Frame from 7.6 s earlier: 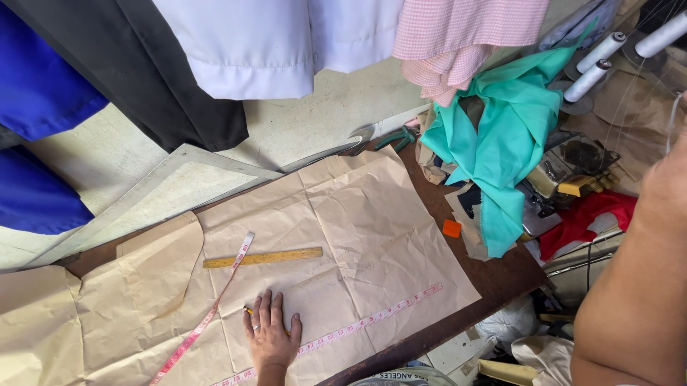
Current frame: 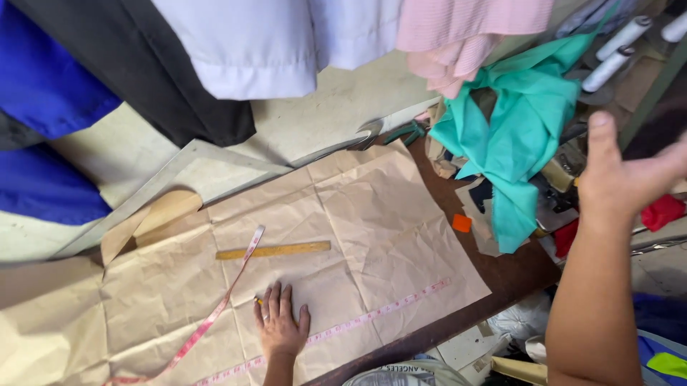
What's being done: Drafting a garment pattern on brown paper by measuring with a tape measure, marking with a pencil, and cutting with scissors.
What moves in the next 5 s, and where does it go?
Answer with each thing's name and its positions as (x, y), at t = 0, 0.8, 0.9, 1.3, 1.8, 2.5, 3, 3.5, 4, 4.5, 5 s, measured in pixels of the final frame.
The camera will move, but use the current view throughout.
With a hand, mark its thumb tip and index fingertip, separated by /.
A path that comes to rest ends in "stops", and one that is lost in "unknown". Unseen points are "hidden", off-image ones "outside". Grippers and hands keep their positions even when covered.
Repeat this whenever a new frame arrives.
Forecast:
yellow pencil: (259, 302) (257, 301) (257, 304) (269, 331) (253, 330) (265, 328) (267, 325) (275, 316) (312, 304) (312, 315) (290, 322)
black smartphone: hidden (496, 230) (492, 229) (474, 250) (481, 238) (488, 226) (492, 223) (497, 230) stops
pink tape measure: (252, 362) (252, 362) (252, 362) outside outside outside outside stops
left hand: (305, 308)/(288, 286) (304, 306)/(288, 287) (295, 308)/(285, 292) (225, 359)/(225, 350) outside (264, 372)/(250, 356) (283, 334)/(267, 328) (284, 323)/(280, 322) (322, 314)/(325, 312) (324, 329)/(310, 315) (319, 342)/(284, 317)

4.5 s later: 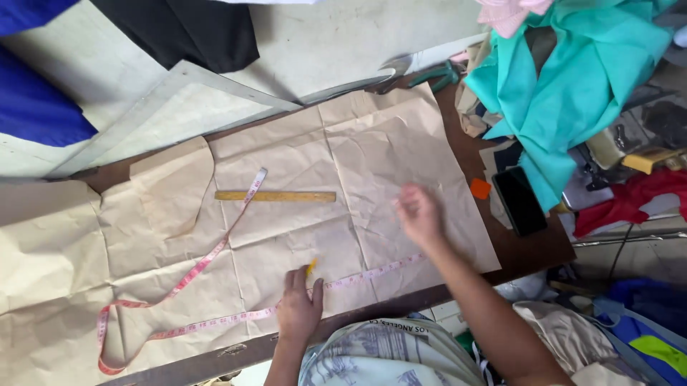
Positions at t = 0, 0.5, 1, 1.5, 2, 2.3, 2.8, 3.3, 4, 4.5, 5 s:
yellow pencil: (311, 266) (289, 268) (286, 269) (286, 269) (360, 285) (344, 307) outside outside outside outside outside
black tailor's scissors: hidden hidden (370, 98) (410, 78) (425, 237) (351, 297) (273, 370) outside outside outside outside
left hand: (322, 281)/(309, 265) (316, 291)/(283, 263) (315, 293)/(285, 262) (314, 294)/(284, 261) (367, 305)/(366, 264) (365, 326)/(363, 315) outside outside outside outside outside
right hand: (396, 199)/(401, 190) (421, 132)/(420, 131) (392, 102)/(377, 87) (437, 77)/(436, 67) (417, 215)/(423, 216) (364, 301)/(362, 274) (321, 363)/(308, 348) outside outside outside outside

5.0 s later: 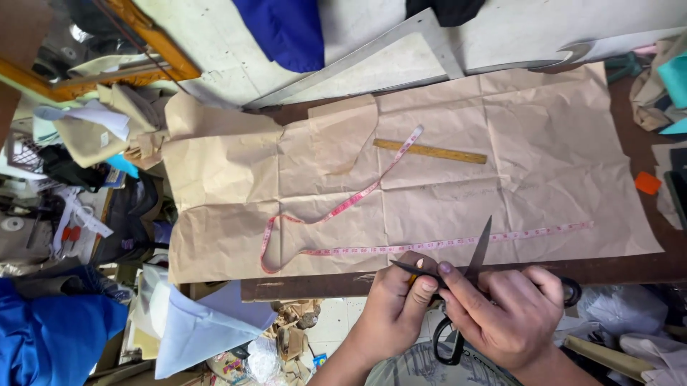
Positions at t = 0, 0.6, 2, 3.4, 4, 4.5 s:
yellow pencil: (415, 270) (475, 263) (522, 250) (518, 253) (512, 255) (537, 257)
black tailor's scissors: (466, 285) (557, 275) (579, 258) (622, 250) (629, 242) (674, 231)
left hand: (432, 279)/(439, 288) (513, 273)/(493, 281) (546, 255)/(544, 251) (543, 253)/(530, 271) (542, 250)/(518, 276) (546, 254)/(553, 290)
right hand: (446, 288)/(443, 267) (538, 278)/(537, 254) (559, 264)/(549, 242) (598, 247)/(602, 228) (598, 247)/(602, 225) (640, 240)/(641, 218)

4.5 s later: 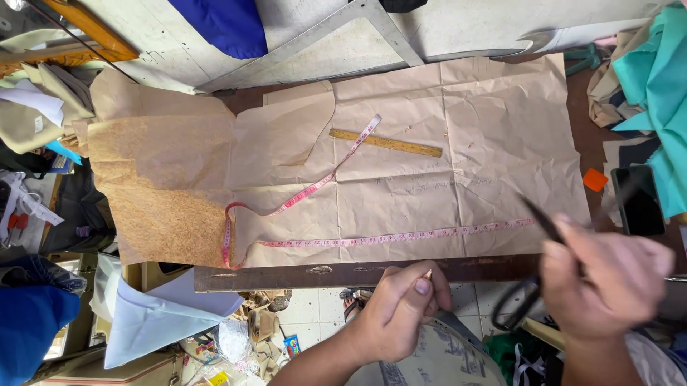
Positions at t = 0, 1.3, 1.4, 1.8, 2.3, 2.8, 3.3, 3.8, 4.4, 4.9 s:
yellow pencil: (427, 276) (450, 274) (452, 274) (445, 267) (446, 269) (471, 262) (512, 250) (530, 225) (563, 216) (448, 245)
black tailor's scissors: (569, 249) (522, 309) (539, 282) (558, 283) (531, 292) (567, 284) (601, 260) (622, 215) (568, 185) (540, 136)
left hand: (427, 277)/(445, 307) (458, 283)/(473, 308) (455, 277)/(466, 301) (449, 273)/(465, 289) (455, 278)/(471, 285) (483, 267)/(495, 275) (537, 248)/(542, 247) (552, 215)/(553, 199) (594, 215)/(571, 208) (459, 245)/(451, 235)
right hand: (537, 256)/(543, 233) (509, 306)/(511, 278) (526, 288)/(535, 265) (529, 283)/(540, 261) (503, 301)/(515, 273) (545, 288)/(562, 262) (587, 264)/(595, 240) (623, 210)/(621, 192) (579, 158)/(586, 131) (516, 129)/(515, 115)

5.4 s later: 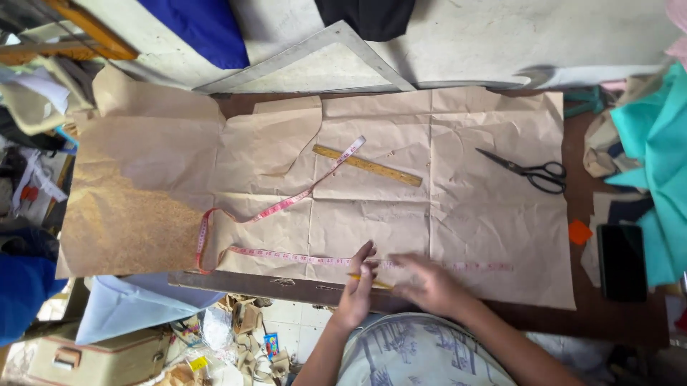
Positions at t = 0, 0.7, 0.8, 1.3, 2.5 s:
yellow pencil: (370, 281) (514, 267) (524, 270) (529, 266) (526, 264)
pink tape measure: (290, 257) (330, 262) (331, 262) (328, 251) (285, 244)
left hand: (365, 265)/(371, 245) (316, 266)/(317, 257) (315, 265)/(317, 260) (317, 254)/(310, 253) (274, 244)/(267, 243)
right hand: (398, 279)/(392, 254) (508, 274)/(508, 272) (515, 275)/(511, 274) (522, 272)/(521, 270) (522, 272)/(524, 269)

